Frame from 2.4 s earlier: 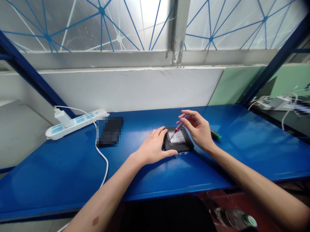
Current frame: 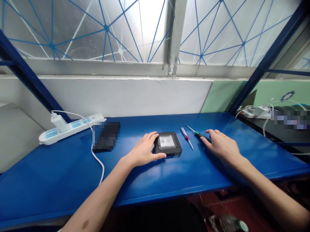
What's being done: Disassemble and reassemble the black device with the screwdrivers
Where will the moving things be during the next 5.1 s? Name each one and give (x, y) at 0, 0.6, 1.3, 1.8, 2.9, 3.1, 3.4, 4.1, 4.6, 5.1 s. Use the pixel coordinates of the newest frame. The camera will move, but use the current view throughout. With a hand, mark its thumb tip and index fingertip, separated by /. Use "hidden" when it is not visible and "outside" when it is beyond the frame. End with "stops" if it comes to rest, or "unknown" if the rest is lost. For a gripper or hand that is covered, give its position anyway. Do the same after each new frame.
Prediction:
screwdriver with green and black handle: (201, 136) (203, 121) (199, 133) (199, 132) (206, 150) (205, 160) (203, 159) (198, 155) (197, 153) (196, 158)
right hand: (202, 137)/(206, 133) (209, 122)/(207, 120) (204, 129)/(202, 124) (205, 129)/(203, 123) (212, 154)/(216, 148) (210, 165)/(208, 157) (207, 165)/(203, 157) (203, 160)/(197, 152) (203, 159)/(197, 151) (201, 164)/(200, 159)

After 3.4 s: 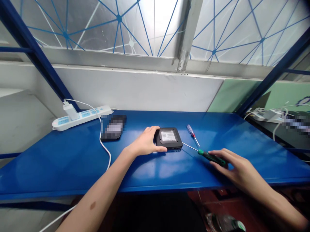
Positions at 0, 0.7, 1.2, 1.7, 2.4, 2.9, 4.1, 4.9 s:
screwdriver with green and black handle: (208, 156) (203, 151) (202, 150) (201, 155) (199, 150) (200, 149) (215, 137) (197, 128)
right hand: (211, 163)/(207, 155) (207, 158)/(201, 149) (207, 156)/(202, 149) (204, 161)/(203, 156) (206, 157)/(202, 151) (206, 155)/(202, 150) (214, 139)/(221, 140) (175, 129)/(177, 129)

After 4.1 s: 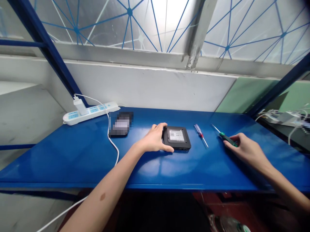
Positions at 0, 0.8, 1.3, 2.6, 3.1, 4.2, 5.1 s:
screwdriver with green and black handle: (226, 138) (208, 128) stops
black device cover with label and metal plate: (176, 136) (176, 136) (176, 137) (177, 137) (180, 135) (181, 135) (183, 129)
black device base with green circuit board: (177, 148) (178, 148) (178, 148) (178, 149) (172, 143) (156, 134) (152, 132)
left hand: (174, 152)/(168, 126) (173, 152)/(169, 126) (173, 153)/(170, 125) (173, 155)/(170, 125) (173, 154)/(169, 123) (162, 150)/(162, 123) (182, 145)/(190, 118)
right hand: (224, 140)/(230, 141) (182, 128)/(184, 127) (178, 124)/(182, 129) (182, 154)/(178, 129) (185, 149)/(184, 122) (185, 149)/(185, 123) (185, 141)/(191, 109)

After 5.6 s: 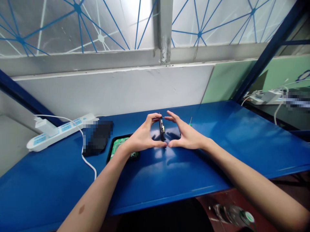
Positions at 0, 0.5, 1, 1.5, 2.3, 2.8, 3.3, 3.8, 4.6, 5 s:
small screwdriver with clear purple and red handle: (180, 132) (180, 132) (180, 132) (180, 132) (180, 132) (180, 132) (180, 130) (176, 123) (173, 127) (171, 130)
black device cover with label and metal plate: (162, 131) (163, 131) (163, 126) (163, 127) (164, 131) (164, 147) (170, 154) (169, 149) stops
left hand: (167, 146)/(162, 117) (166, 145)/(158, 118) (164, 139)/(157, 115) (162, 138)/(158, 116) (163, 145)/(160, 118) (165, 168)/(162, 131) (175, 178)/(167, 141) (174, 169)/(164, 138) stops
right hand: (168, 148)/(167, 111) (166, 151)/(164, 115) (167, 144)/(168, 113) (167, 143)/(168, 116) (170, 147)/(167, 119) (175, 123)/(176, 115) (178, 127)/(178, 121) (178, 118)/(176, 107) (177, 122)/(178, 111) (175, 123)/(178, 116)

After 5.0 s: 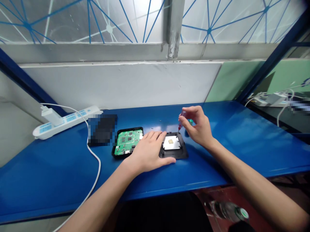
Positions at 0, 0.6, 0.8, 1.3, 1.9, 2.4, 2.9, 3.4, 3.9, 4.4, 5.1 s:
right hand: (180, 118)/(183, 111) (183, 115)/(180, 111) (178, 118)/(179, 113) (179, 119)/(176, 112) (175, 122)/(176, 113) (182, 117)/(177, 113) (185, 115)/(178, 111) (177, 120)/(176, 112) (182, 117)/(179, 110) (185, 116)/(181, 109) (177, 119)/(179, 114)

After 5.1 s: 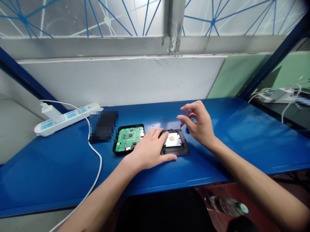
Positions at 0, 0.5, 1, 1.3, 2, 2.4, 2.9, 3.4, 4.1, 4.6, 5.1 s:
small screwdriver with clear purple and red handle: (184, 120) (184, 120) (184, 119) (184, 120) (184, 120) (184, 119) (182, 117) (176, 119) (179, 119) (187, 126) (184, 129)
left hand: (177, 157)/(170, 134) (177, 157)/(169, 134) (177, 157)/(170, 133) (177, 157)/(170, 134) (177, 157)/(170, 134) (177, 157)/(170, 134) (178, 162)/(171, 137) (179, 154)/(171, 131) (175, 148)/(168, 132) (179, 165)/(172, 134) (178, 165)/(173, 135)
right hand: (178, 115)/(181, 111) (182, 114)/(179, 109) (188, 110)/(182, 106) (180, 113)/(181, 108) (183, 112)/(180, 107) (188, 111)/(184, 102) (189, 110)/(187, 102) (184, 112)/(182, 107) (188, 111)/(185, 105) (190, 111)/(184, 107) (185, 115)/(180, 112)

